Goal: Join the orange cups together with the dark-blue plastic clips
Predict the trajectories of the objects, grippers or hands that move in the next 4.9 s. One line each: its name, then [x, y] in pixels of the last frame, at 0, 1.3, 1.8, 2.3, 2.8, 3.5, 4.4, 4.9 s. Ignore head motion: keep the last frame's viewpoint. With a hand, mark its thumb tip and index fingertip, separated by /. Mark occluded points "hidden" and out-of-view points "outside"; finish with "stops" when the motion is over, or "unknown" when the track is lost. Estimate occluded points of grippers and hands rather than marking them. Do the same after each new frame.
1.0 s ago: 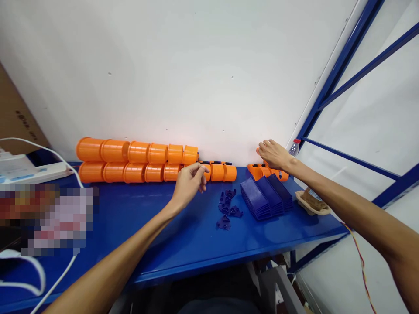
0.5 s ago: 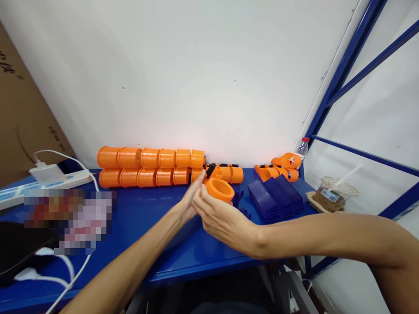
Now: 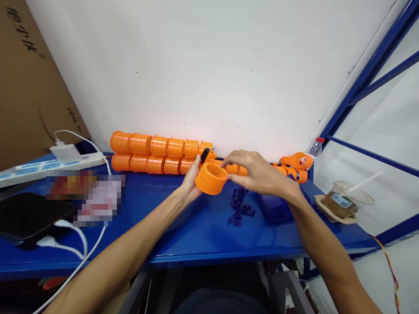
orange cup with black-tipped handle: [211, 177] [216, 195] [220, 199] [219, 201] [222, 205] [224, 202] [234, 206] [231, 203]
dark-blue plastic clip: [237, 195] [246, 159] [241, 163] [237, 168] [238, 172] [235, 166] [244, 174] [241, 168]
left hand: [201, 156]/[217, 156] [220, 169]/[225, 172] [226, 171]/[228, 176] [227, 173]/[229, 178] [232, 173]/[232, 179] [231, 166]/[232, 160] [238, 173]/[233, 157] [237, 171]/[235, 160]
right hand: [230, 173]/[219, 171] [244, 160]/[243, 156] [238, 161]/[239, 156] [235, 166]/[233, 162] [235, 168]/[234, 166] [235, 160]/[225, 170] [240, 167]/[226, 170] [240, 159]/[225, 168]

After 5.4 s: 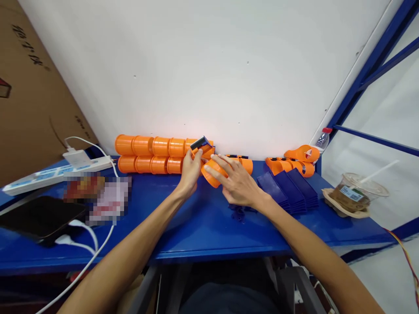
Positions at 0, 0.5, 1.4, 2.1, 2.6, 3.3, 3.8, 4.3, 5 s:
orange cup with black-tipped handle: [213, 171] [247, 147] [222, 149] stops
orange cup with black-tipped handle: [305, 154] [305, 154] [305, 154] [305, 155] [290, 153] [258, 149] [206, 166] [212, 179] [218, 189]
dark-blue plastic clip: [245, 187] [245, 187] [245, 187] [245, 187] [245, 187] [245, 187] [245, 187] [244, 177] [241, 158]
left hand: [206, 148]/[203, 150] [236, 184]/[232, 189] [238, 190]/[231, 194] [239, 190]/[232, 195] [238, 190]/[232, 195] [225, 159]/[227, 163] [194, 150]/[205, 152] [206, 153]/[218, 158] unknown
right hand: [227, 183]/[204, 168] [241, 153]/[248, 134] [220, 159]/[222, 136] [305, 145]/[313, 143] unknown

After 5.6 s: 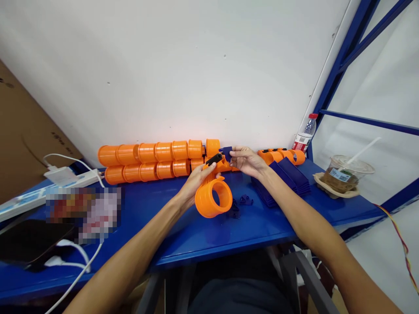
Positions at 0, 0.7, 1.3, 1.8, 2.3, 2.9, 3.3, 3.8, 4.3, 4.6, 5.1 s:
orange cup with black-tipped handle: [213, 197] [211, 198] [226, 194] [222, 199] [225, 199] [205, 169] [237, 134] [222, 143] stops
dark-blue plastic clip: [227, 153] [222, 159] [223, 159] [230, 172] [228, 171] [188, 145] hidden hidden hidden hidden hidden
left hand: [221, 162]/[218, 168] [223, 164]/[220, 170] [219, 163]/[219, 155] [228, 177]/[223, 155] [226, 175]/[220, 156] [188, 147]/[190, 152] [188, 145]/[189, 148] [187, 145]/[189, 147] [187, 146]/[190, 147] [188, 147]/[191, 147] [189, 149]/[192, 148]
right hand: [229, 154]/[231, 152] [225, 161]/[226, 159] [223, 159]/[222, 158] [232, 178]/[218, 171] [229, 179]/[216, 171] [218, 177]/[191, 171] [236, 144]/[236, 127] [227, 153]/[225, 140] [221, 157]/[219, 135] [259, 141]/[260, 140] [268, 151]/[268, 149]

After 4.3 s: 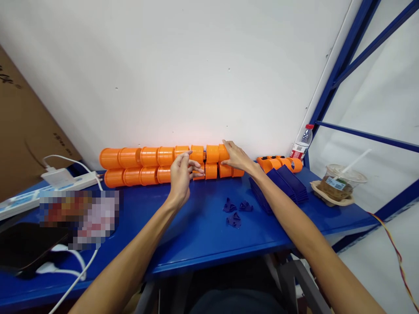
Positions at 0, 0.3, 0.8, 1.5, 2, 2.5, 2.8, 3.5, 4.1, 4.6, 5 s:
orange cup with black-tipped handle: [265, 164] [265, 164] [263, 165] [208, 151] [193, 178] [197, 183] [199, 185] [199, 185] [211, 198] [212, 200] [212, 203]
dark-blue plastic clip: [229, 206] [229, 206] [229, 206] [229, 206] [229, 206] [226, 199] [225, 196] [221, 189] [227, 159] [225, 161] [223, 166]
left hand: [190, 152]/[193, 153] [191, 153]/[193, 153] [192, 154]/[194, 153] [204, 155]/[208, 161] unknown
right hand: [221, 163]/[220, 141] [258, 149]/[259, 147] [266, 158]/[266, 156] [237, 148]/[233, 148] [202, 175]/[199, 174] [229, 213]/[228, 201] [222, 200]/[223, 195] [221, 201]/[223, 198] [228, 159]/[227, 153] [226, 160]/[226, 154] [224, 163]/[224, 158]

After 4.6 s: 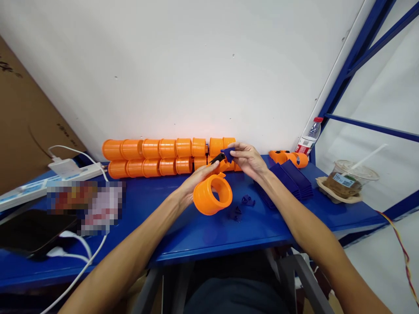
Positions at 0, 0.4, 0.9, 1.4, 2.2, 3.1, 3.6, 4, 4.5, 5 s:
orange cup with black-tipped handle: [213, 194] [213, 196] [221, 197] [224, 198] [216, 180] [266, 138] [257, 157] [252, 160] stops
dark-blue plastic clip: [228, 154] [226, 159] [225, 158] [226, 160] [207, 146] [271, 124] hidden hidden hidden hidden
left hand: [219, 162]/[224, 167] [223, 162]/[224, 167] [224, 161]/[222, 166] [226, 165]/[223, 151] [207, 150]/[206, 151] [196, 144]/[194, 144] [195, 145]/[196, 146] [197, 145]/[197, 147] stops
right hand: [229, 153]/[229, 147] [227, 156]/[226, 151] [224, 155]/[224, 149] [227, 160]/[219, 166] [224, 153]/[219, 150] [265, 148]/[260, 133] [261, 162]/[254, 157] [258, 165]/[251, 159] [257, 167]/[251, 159] [261, 160]/[256, 151]

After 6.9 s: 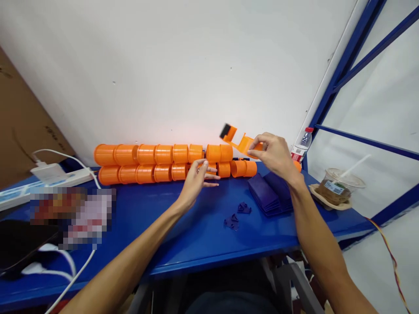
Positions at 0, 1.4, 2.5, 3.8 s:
orange cup with black-tipped handle: [247, 145] [206, 186] [218, 200] [223, 209]
dark-blue plastic clip: [231, 222] [234, 161] [223, 163] [226, 170]
left hand: [209, 159]/[208, 162] [205, 158]/[210, 165] [218, 166]/[215, 167] [226, 173]/[222, 156]
right hand: [250, 152]/[250, 152] [230, 169]/[230, 165] [224, 157]/[230, 166] [223, 170]/[216, 172]

